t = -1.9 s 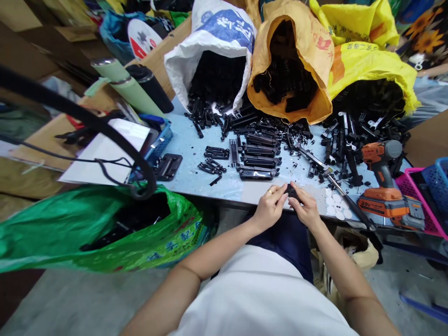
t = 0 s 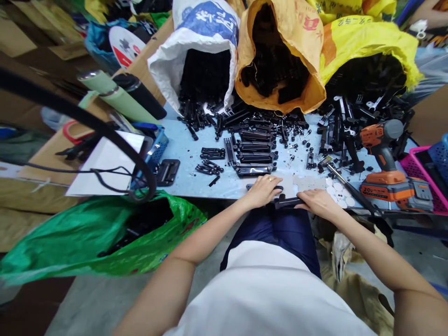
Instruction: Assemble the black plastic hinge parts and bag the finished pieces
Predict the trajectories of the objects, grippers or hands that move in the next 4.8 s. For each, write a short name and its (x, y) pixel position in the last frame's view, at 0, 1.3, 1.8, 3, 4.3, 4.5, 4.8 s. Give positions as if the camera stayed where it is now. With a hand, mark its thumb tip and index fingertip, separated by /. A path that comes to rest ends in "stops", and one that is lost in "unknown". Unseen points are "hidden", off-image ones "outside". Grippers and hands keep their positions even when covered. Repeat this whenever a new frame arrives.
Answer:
black plastic hinge body: (265, 188) (282, 190) (271, 189) (285, 192) (257, 182) stops
black plastic hinge arm: (290, 203) (305, 197) (305, 197) (295, 198) hidden hidden hidden
left hand: (282, 193)/(285, 185) (295, 161)/(298, 159) (254, 180)/(255, 177) (280, 199)/(279, 185) (265, 194)/(262, 175) (269, 181)/(260, 161) (272, 178)/(256, 158)
right hand: (293, 207)/(298, 201) (302, 148)/(297, 143) (295, 165)/(292, 164) (292, 199)/(296, 188) (349, 161)/(360, 154) unknown

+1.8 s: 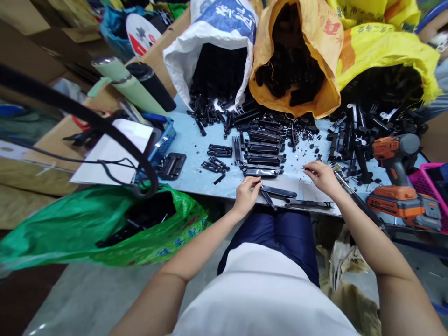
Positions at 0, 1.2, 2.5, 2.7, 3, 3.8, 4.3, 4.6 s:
orange cordless impact driver: (396, 175) (396, 175) (396, 175) (397, 176) (399, 178) (298, 105) (274, 95) (265, 102)
black plastic hinge body: (276, 192) (290, 196) (262, 184) stops
black plastic hinge arm: (309, 203) (300, 203) hidden hidden hidden hidden hidden hidden
left hand: (261, 183)/(262, 180) (285, 204)/(285, 189) (271, 197)/(268, 178) (276, 184)/(267, 163) (279, 181)/(264, 160) (294, 151)/(285, 138) stops
right hand: (304, 171)/(300, 169) (297, 205)/(301, 193) (361, 172)/(372, 166) unknown

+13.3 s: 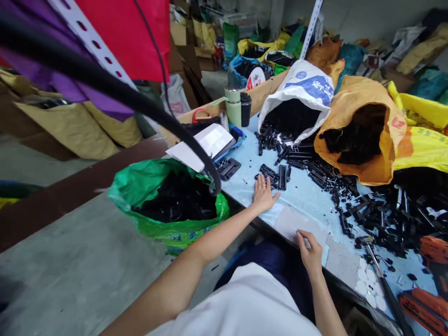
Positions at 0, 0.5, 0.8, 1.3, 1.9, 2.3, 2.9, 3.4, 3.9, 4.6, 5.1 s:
bunch of short black hinge links: (270, 176) (274, 146) (273, 155) (266, 163) stops
short black hinge link: hidden hidden hidden (304, 197) (301, 237) (303, 234) (302, 237) (303, 240) (303, 243) (320, 246) (313, 228)
black plastic hinge body: hidden hidden hidden hidden hidden hidden (356, 187) (309, 222) (322, 254) (331, 257) (319, 236)
left hand: (282, 194)/(271, 178) (279, 137)/(271, 126) (274, 153)/(273, 148) (299, 199)/(304, 196) (299, 237)/(303, 233) (301, 237)/(304, 230) (300, 237)/(301, 232) (293, 235)/(297, 232) (306, 250)/(306, 238) (320, 251)/(324, 242) (311, 231)/(314, 221)
right hand: (298, 235)/(295, 233) (321, 245)/(319, 241) (321, 244)/(319, 240) (326, 223)/(322, 220) (334, 156)/(342, 153) unknown

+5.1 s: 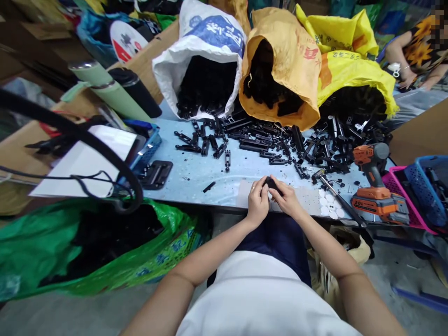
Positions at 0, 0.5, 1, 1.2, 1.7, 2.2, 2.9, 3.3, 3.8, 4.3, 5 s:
black plastic hinge body: (275, 188) (278, 194) (274, 196) (272, 199) (270, 193) (262, 191) (260, 194) (260, 193) (267, 193) (265, 186) (262, 187)
black plastic hinge arm: hidden (329, 148) (246, 138) (273, 174) (310, 166) (284, 206) (284, 201) (282, 201) (286, 198) (284, 190) (297, 192)
left hand: (265, 187)/(267, 177) (269, 194)/(277, 192) (263, 198)/(270, 194) (267, 199)/(274, 194) (265, 196)/(270, 192) (273, 194)/(276, 190) (279, 205)/(277, 188) (277, 205)/(275, 187) (281, 202)/(278, 190) (261, 185)/(265, 182) (298, 210)/(299, 191)
right hand: (270, 191)/(267, 177) (324, 145)/(324, 149) (263, 144)/(264, 138) (275, 180)/(278, 173) (305, 176)/(308, 171) (286, 208)/(291, 206) (288, 202)/(291, 201) (286, 202)/(291, 201) (287, 202)/(293, 200) (287, 193)/(291, 194) (334, 193)/(337, 193)

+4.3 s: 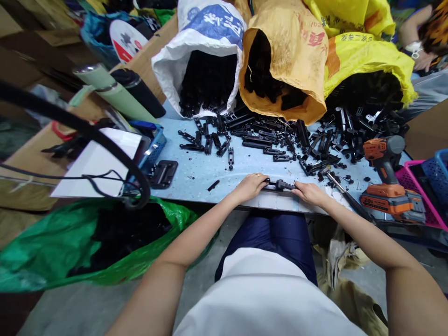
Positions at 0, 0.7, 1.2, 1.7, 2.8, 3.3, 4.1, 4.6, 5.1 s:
hammer with black grip: (349, 198) (349, 197) (348, 191) (364, 195) (356, 203) stops
black plastic hinge body: (269, 184) (266, 185) (266, 185) (266, 186) (286, 192) (286, 192) (280, 192) (281, 193) (286, 194)
black plastic hinge arm: (288, 187) (302, 190) (300, 190) (298, 190) (302, 204) (308, 203) (308, 203) (298, 200) (301, 196)
left hand: (265, 183)/(269, 180) (303, 209)/(304, 189) (312, 219)/(309, 189) (284, 188)/(275, 181) (298, 165)/(304, 163) (323, 184)/(323, 186) (268, 185)/(266, 187) (268, 187)/(268, 181) (294, 201)/(292, 191)
right hand: (292, 191)/(296, 191) (342, 190)/(345, 190) (336, 198)/(329, 208) (354, 193)/(354, 198) (306, 206)/(308, 200) (339, 184)/(335, 185) (298, 183)/(302, 188) (296, 195)/(293, 193) (298, 195)/(296, 183)

